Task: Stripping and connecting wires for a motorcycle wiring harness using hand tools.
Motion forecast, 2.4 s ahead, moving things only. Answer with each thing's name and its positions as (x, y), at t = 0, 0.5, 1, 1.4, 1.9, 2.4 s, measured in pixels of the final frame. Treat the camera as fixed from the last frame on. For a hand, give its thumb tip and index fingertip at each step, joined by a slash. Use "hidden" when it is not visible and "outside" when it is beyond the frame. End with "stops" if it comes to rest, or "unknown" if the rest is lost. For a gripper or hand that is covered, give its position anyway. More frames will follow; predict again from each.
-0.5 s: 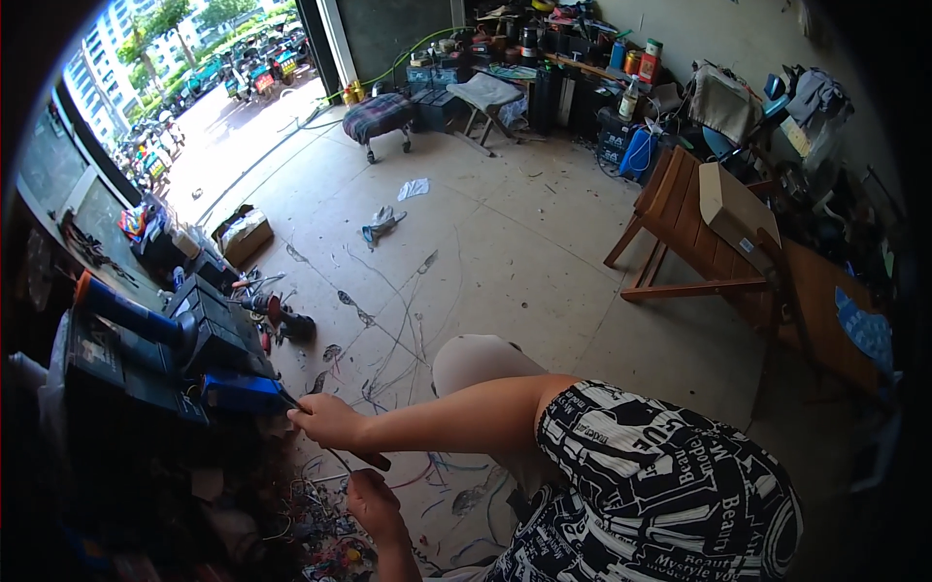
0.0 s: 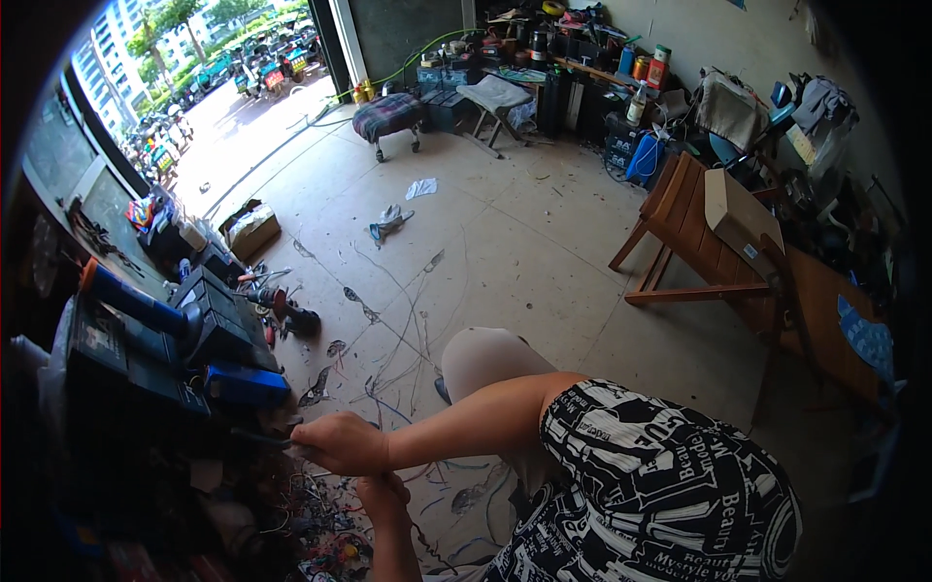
black sleeved wiring harness: (357, 460) (344, 428) (348, 434) (338, 448) (325, 452) (350, 450)
left hand: (362, 455)/(381, 475) (354, 462)/(375, 478) (360, 459)/(386, 473) (348, 470)/(372, 479) (338, 479)/(350, 461) (366, 464)/(373, 449)
right hand: (299, 451)/(302, 442) (297, 388)/(306, 405) (302, 374)/(304, 387) (286, 384)/(289, 389) (275, 399)/(281, 407) (280, 422)/(292, 424)

